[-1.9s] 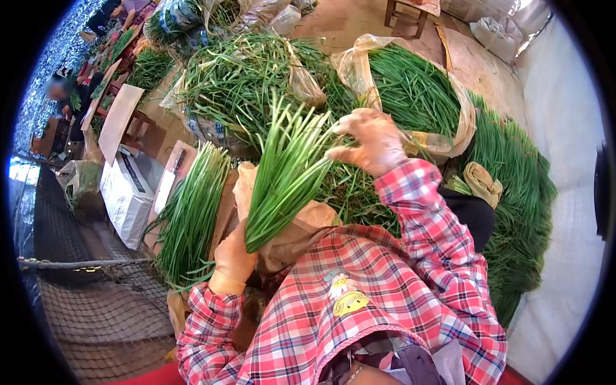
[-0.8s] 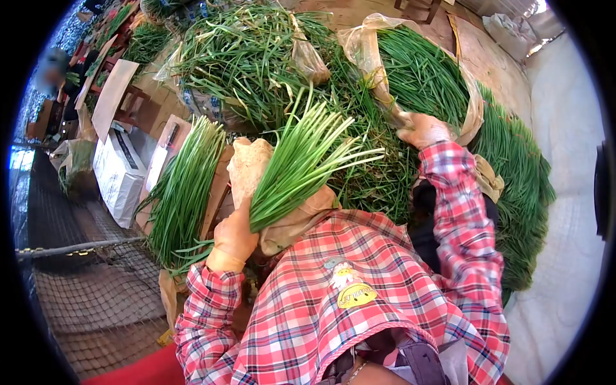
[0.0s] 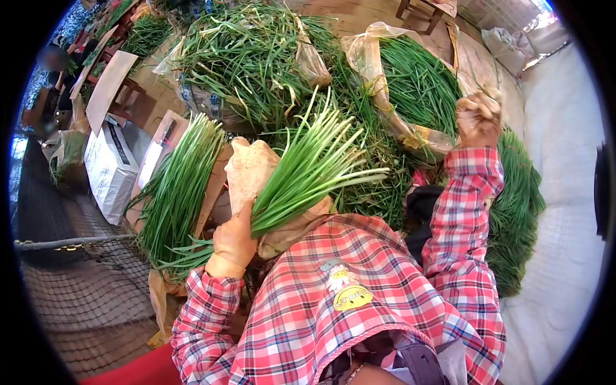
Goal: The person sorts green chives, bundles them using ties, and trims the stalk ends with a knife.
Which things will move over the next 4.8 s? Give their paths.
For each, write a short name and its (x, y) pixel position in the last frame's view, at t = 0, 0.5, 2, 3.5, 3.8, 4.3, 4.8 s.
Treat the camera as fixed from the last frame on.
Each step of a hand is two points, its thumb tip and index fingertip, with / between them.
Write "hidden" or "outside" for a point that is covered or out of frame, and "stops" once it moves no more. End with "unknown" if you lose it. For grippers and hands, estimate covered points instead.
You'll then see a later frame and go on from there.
bunch of green chives: (294, 183) (286, 176) (291, 168) (409, 110) (345, 176) (346, 185) (337, 180)
left hand: (255, 231)/(250, 202) (248, 224)/(242, 190) (250, 215)/(249, 180) (307, 132)/(327, 108) (296, 108)/(314, 102) (293, 129)/(309, 100) (300, 120)/(303, 91)
right hand: (486, 95)/(486, 102) (374, 121)/(374, 125) (316, 161)/(326, 158) (412, 120)/(369, 103) (364, 178)/(336, 152) (360, 159)/(341, 151) (346, 167)/(331, 145)

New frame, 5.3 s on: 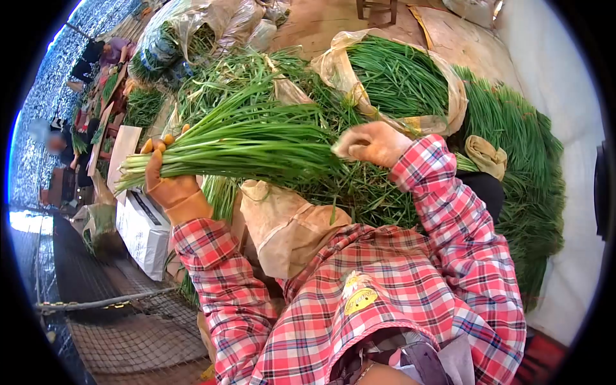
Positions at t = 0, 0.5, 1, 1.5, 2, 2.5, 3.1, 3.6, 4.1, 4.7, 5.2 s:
bunch of green chives: (245, 156) (261, 113) (250, 94) (268, 81) (275, 70) (333, 127) (315, 157) (319, 166) (330, 175) (307, 167) (318, 174)
left hand: (158, 151)/(151, 142) (204, 88)/(197, 78) (162, 58)/(164, 54) (190, 47)/(183, 37) (254, 52)/(240, 27) (255, 100)/(270, 81) (305, 113)/(304, 95) (302, 120)/(305, 102) (311, 125)/(310, 95) (286, 125)/(287, 104) (312, 133)/(311, 111)
right hand: (351, 158)/(346, 156) (307, 134)/(317, 132) (371, 175)/(373, 176) (349, 127)/(356, 125) (280, 125)/(299, 36) (317, 125)/(295, 116) (289, 92)/(300, 53) (286, 75)/(288, 63) (250, 74)/(241, 66) (308, 87)/(314, 53) (294, 128)/(300, 107)

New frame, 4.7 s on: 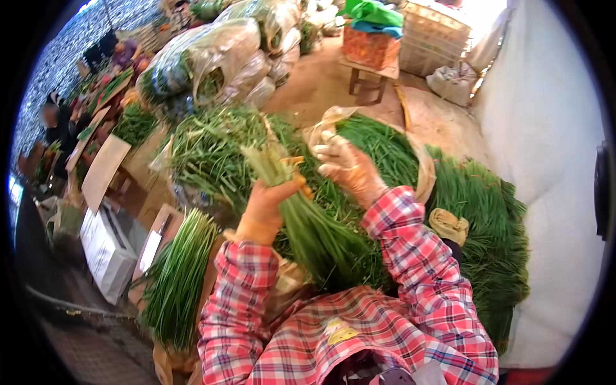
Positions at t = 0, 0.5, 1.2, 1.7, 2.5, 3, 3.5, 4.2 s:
bunch of green chives: (306, 223) (314, 230) (304, 237) (299, 226) (295, 188) (275, 193) (261, 195) (287, 132)
left hand: (296, 186)/(298, 169) (315, 197)/(316, 179) (296, 205)/(299, 186) (281, 182)/(282, 172) (261, 148)/(261, 144) (198, 152)/(196, 142) (139, 156)/(146, 145) (271, 83)/(269, 77)
right hand: (321, 160)/(325, 132) (301, 190)/(308, 174) (362, 110)/(355, 117) (285, 204)/(288, 188) (291, 220)/(292, 220) (353, 232)/(348, 233) (336, 203)/(337, 203) (300, 126)/(289, 111)

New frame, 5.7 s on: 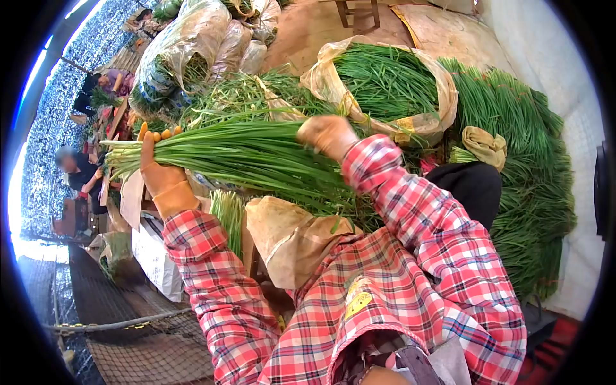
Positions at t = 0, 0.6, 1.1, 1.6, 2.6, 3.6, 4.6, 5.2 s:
bunch of green chives: (245, 154) (237, 156) (241, 158) (239, 156) (229, 159) (218, 198) (198, 261) (192, 272)
left hand: (148, 136)/(145, 127) (151, 141)/(149, 135) (142, 182)/(146, 179) (139, 175)/(149, 173) (157, 159)/(158, 153) (130, 206)/(126, 191) (211, 215)/(191, 212) (213, 238)/(187, 232)
right hand: (301, 133)/(300, 135) (299, 164)/(299, 153) (369, 169)/(368, 162) (284, 157)/(293, 153) (258, 163)/(267, 153) (326, 109)/(327, 111) (370, 189)/(364, 180) (364, 185)/(359, 176)

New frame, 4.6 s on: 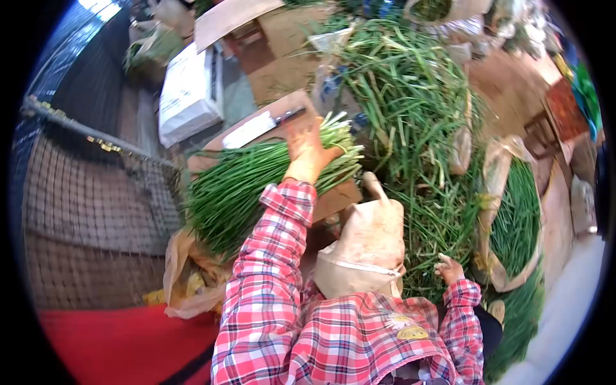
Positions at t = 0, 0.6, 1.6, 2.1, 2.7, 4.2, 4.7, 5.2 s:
bunch of green chives: (274, 171) (261, 182) hidden hidden hidden hidden hidden hidden
translucent plastic bag of chives: (508, 212) (508, 212) (508, 212) (508, 212) (508, 212) (496, 209) (516, 199) (508, 224)
large tied bundle of chives: hidden hidden hidden hidden hidden (502, 190) (499, 192) (470, 207)
left hand: (338, 151)/(319, 121) (322, 179)/(302, 143) (236, 181)/(225, 166) (244, 180)/(242, 165) (229, 173)/(224, 155) (496, 160)/(487, 137) (514, 156)/(509, 151) (534, 170)/(550, 157)
right hand: (439, 266)/(440, 254) (442, 263)/(443, 251) (249, 181)/(254, 165) (453, 113)/(446, 114) (493, 268)/(496, 258) (527, 230)/(533, 226) (522, 248)/(530, 247) (496, 261)/(506, 254)

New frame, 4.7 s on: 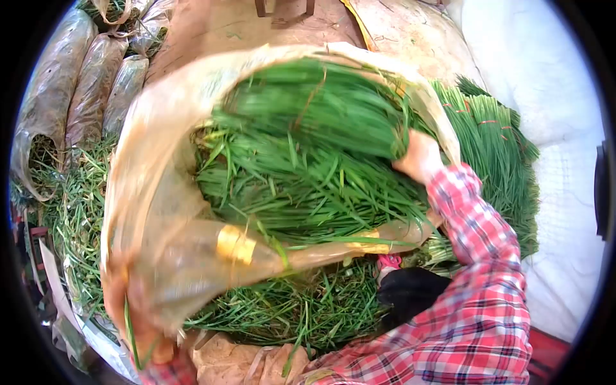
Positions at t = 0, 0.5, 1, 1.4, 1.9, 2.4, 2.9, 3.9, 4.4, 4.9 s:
translucent plastic bag of chives: (274, 168) (316, 196) (316, 196) (316, 196) (281, 202) (232, 227) (279, 197) (323, 322) stops
large tied bundle of chives: (308, 108) (302, 166) (303, 217) (318, 200) (297, 176) (324, 172) stops
handful of green chives: hidden hidden hidden hidden hidden (239, 213) (308, 277) outside outside outside
left hand: (123, 273)/(129, 247) (115, 304)/(66, 284) (278, 206)/(263, 181) (268, 227)/(255, 196) (195, 251)/(176, 225) (155, 264)/(145, 234) (287, 259)/(276, 226) outside outside outside
right hand: (389, 158)/(401, 136) (372, 227)/(375, 199) (381, 242)/(380, 237) (487, 226)/(484, 201) (258, 252)/(252, 175) (237, 217)/(247, 180) (292, 297)/(284, 238) outside outside outside

